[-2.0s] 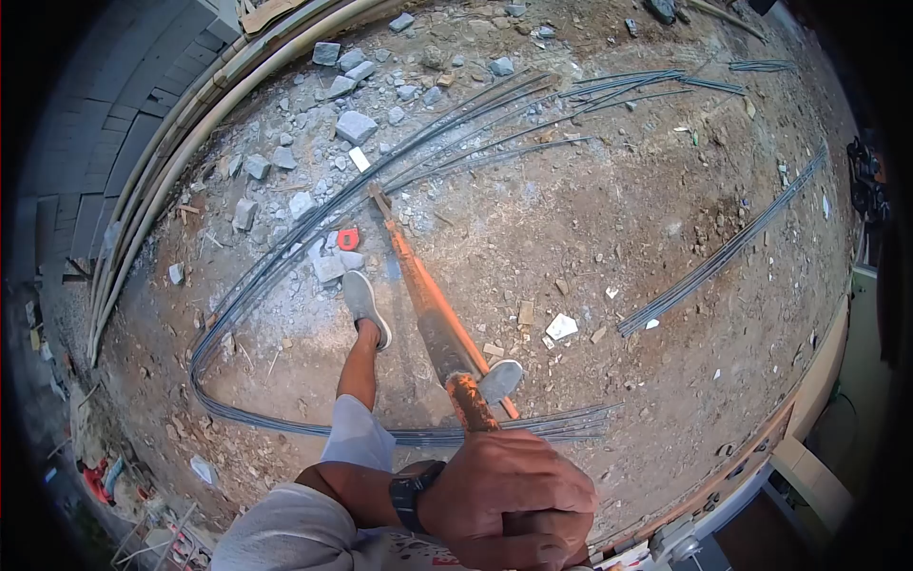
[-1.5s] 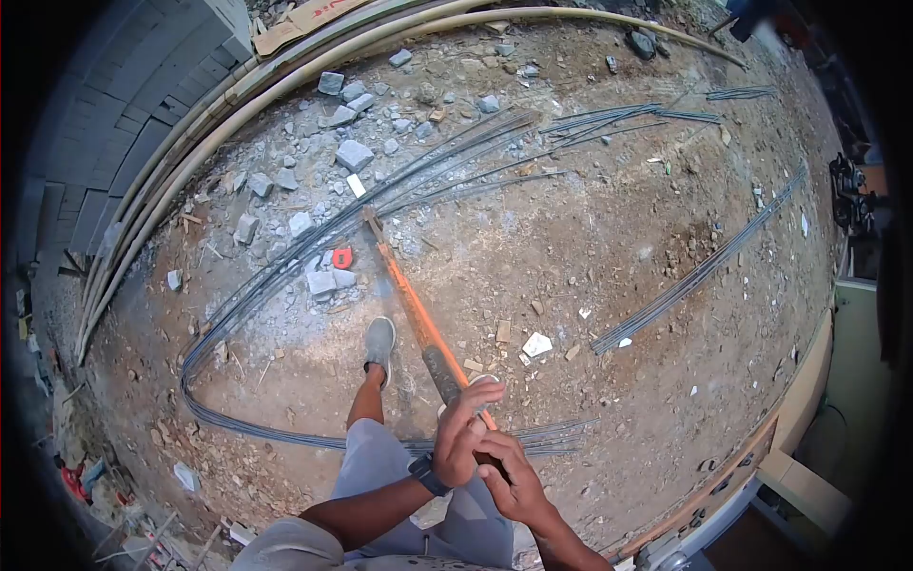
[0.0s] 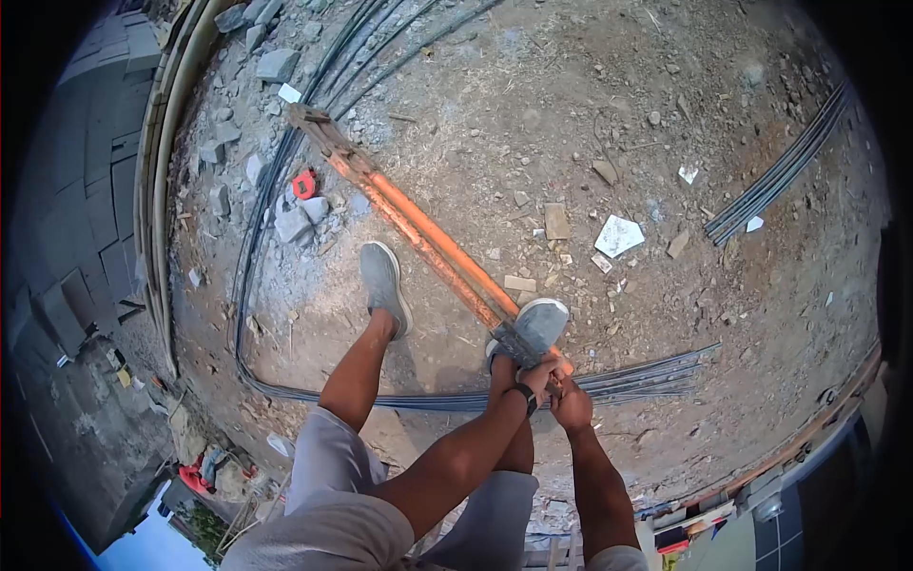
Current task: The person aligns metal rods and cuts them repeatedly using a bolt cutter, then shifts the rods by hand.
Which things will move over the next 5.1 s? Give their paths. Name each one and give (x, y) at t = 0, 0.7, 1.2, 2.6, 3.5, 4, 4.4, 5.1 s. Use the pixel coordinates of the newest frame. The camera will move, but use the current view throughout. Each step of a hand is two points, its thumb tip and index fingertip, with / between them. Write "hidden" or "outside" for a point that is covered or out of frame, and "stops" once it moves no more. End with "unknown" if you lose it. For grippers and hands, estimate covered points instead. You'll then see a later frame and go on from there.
orange long-handled bolt cutter: (421, 236) (68, 310) hidden (193, 146) (193, 147) (234, 143) (221, 146) (77, 316)
bundle of long bent steel rods: (257, 221) (257, 221) (257, 221) (281, 206) (266, 203) (265, 199) (256, 213) (256, 213)
left hand: (561, 358)/(563, 362) (169, 473)/(172, 499) unknown

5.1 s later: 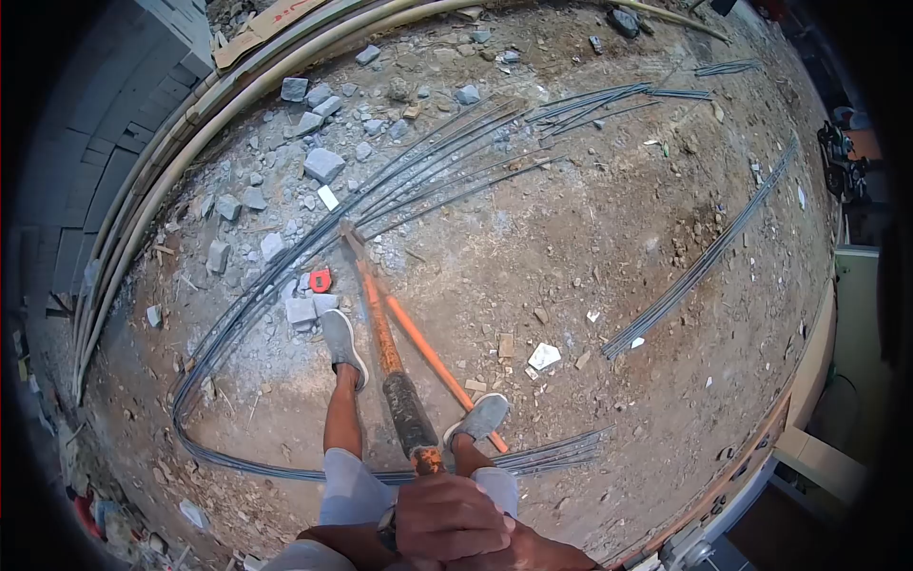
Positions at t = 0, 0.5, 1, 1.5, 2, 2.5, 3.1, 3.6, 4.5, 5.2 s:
orange long-handled bolt cutter: (385, 335) (360, 353) (376, 348) (419, 333) (412, 339) (412, 333) (118, 385) (154, 248) (314, 224) (304, 225)
bundle of long bent steel rods: (257, 293) (257, 293) (257, 293) (257, 293) (257, 293) (257, 293) (257, 293) (257, 293) (266, 277) (269, 285)
left hand: outside/(498, 537) (468, 469)/(415, 413) (454, 451)/(449, 458) (503, 448)/(501, 451) (503, 432)/(502, 441) (511, 452)/(514, 461) (131, 198)/(137, 171) (291, 274)/(306, 282) (328, 233)/(320, 223) (332, 238)/(329, 228)
right hand: (445, 557)/(435, 548) (437, 566)/(435, 548) (431, 544)/(450, 516) (518, 495)/(528, 470) (503, 469)/(509, 457) (511, 518)/(522, 491) unknown

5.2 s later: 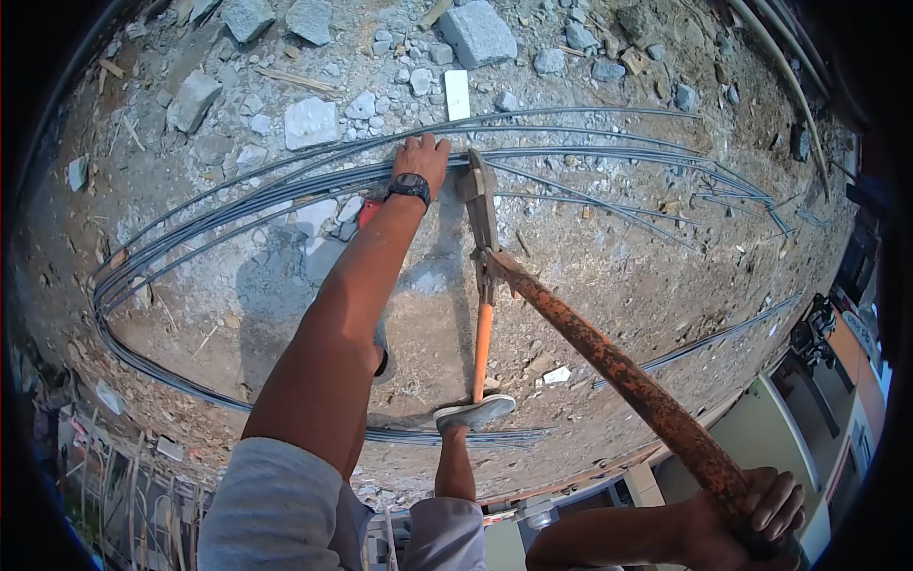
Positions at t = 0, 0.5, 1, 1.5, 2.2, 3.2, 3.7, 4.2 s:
orange long-handled bolt cutter: (525, 288) (526, 295) (521, 303) (547, 367) outside (582, 530) (483, 373) (460, 346)
bundle of long bent steel rods: (278, 186) (271, 189) (275, 186) (231, 183) stops
left hand: (434, 167)/(436, 148) (435, 166)/(432, 148) (437, 170)/(432, 152) (446, 216)/(440, 168) outside (560, 540)/(551, 546) (480, 464)/(469, 462) (489, 439)/(485, 442)

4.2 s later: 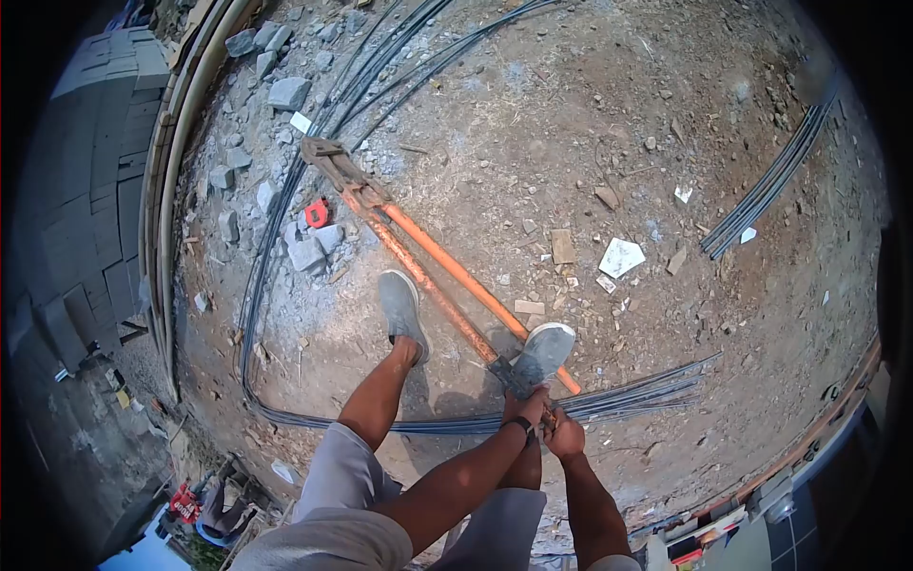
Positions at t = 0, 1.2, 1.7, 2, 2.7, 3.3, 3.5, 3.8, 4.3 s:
orange long-handled bolt cutter: (421, 268) (70, 215) (172, 176) (211, 161) (212, 161) (223, 169) (227, 170) (230, 168) (232, 162)
bundle of long bent steel rods: (268, 236) (268, 236) (278, 250) (290, 243) stops
left hand: (543, 382)/(544, 389) (86, 186)/(87, 166) (278, 159)/(276, 159) (300, 151)/(297, 146) (309, 158)/(307, 150) stops

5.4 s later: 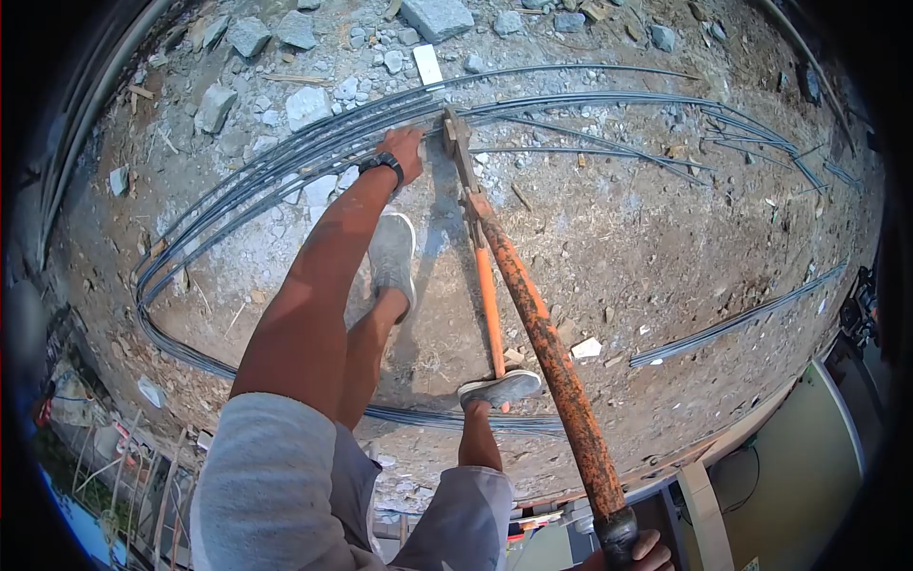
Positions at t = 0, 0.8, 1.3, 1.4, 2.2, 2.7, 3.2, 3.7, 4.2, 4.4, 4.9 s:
orange long-handled bolt cutter: (508, 271) (628, 564) outside (563, 549) (510, 344) (482, 303) (502, 324) outside hidden (355, 208) (438, 144)
left hand: (412, 158)/(421, 132) outside outside/(595, 554) (586, 530)/(563, 508) (526, 450)/(523, 455) (502, 386)/(492, 381) (533, 430)/(529, 431) (589, 562)/(592, 563) (647, 380)/(671, 417) (415, 214)/(404, 221) (380, 105)/(376, 92)
right hand: outside outside outside outside (530, 506)/(541, 492) (508, 456)/(514, 451) (517, 485)/(527, 472) outside unknown

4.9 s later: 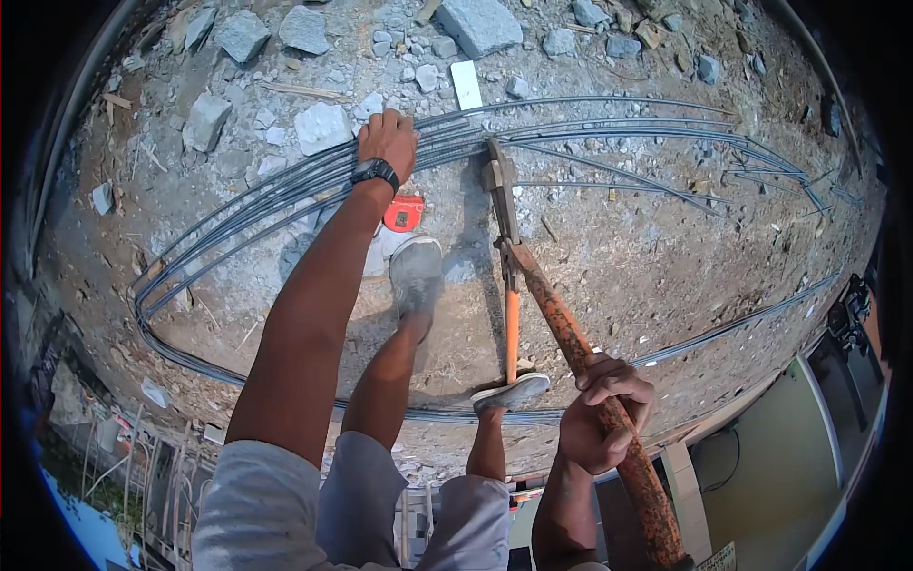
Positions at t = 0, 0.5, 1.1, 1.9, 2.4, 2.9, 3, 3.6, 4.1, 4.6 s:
orange long-handled bolt cutter: (531, 283) (511, 298) (555, 322) (507, 332) (509, 334) (547, 345) (557, 352) outside outside (586, 570)
bundle of long bent steel rods: (285, 183) (273, 186) (281, 182) (274, 202) (276, 204) (274, 203) (250, 224) stops
left hand: (414, 135)/(408, 118) (410, 131)/(398, 120) (415, 133)/(400, 127) (432, 157)/(414, 152) (430, 178)/(421, 165) (427, 203)/(422, 165) (431, 220)/(425, 177) outside outside outside
right hand: (624, 445)/(612, 381) (589, 470)/(584, 416) (642, 496)/(631, 450) (608, 504)/(596, 459) (605, 501)/(599, 456) outside/(636, 515) outside/(637, 536) outside outside outside

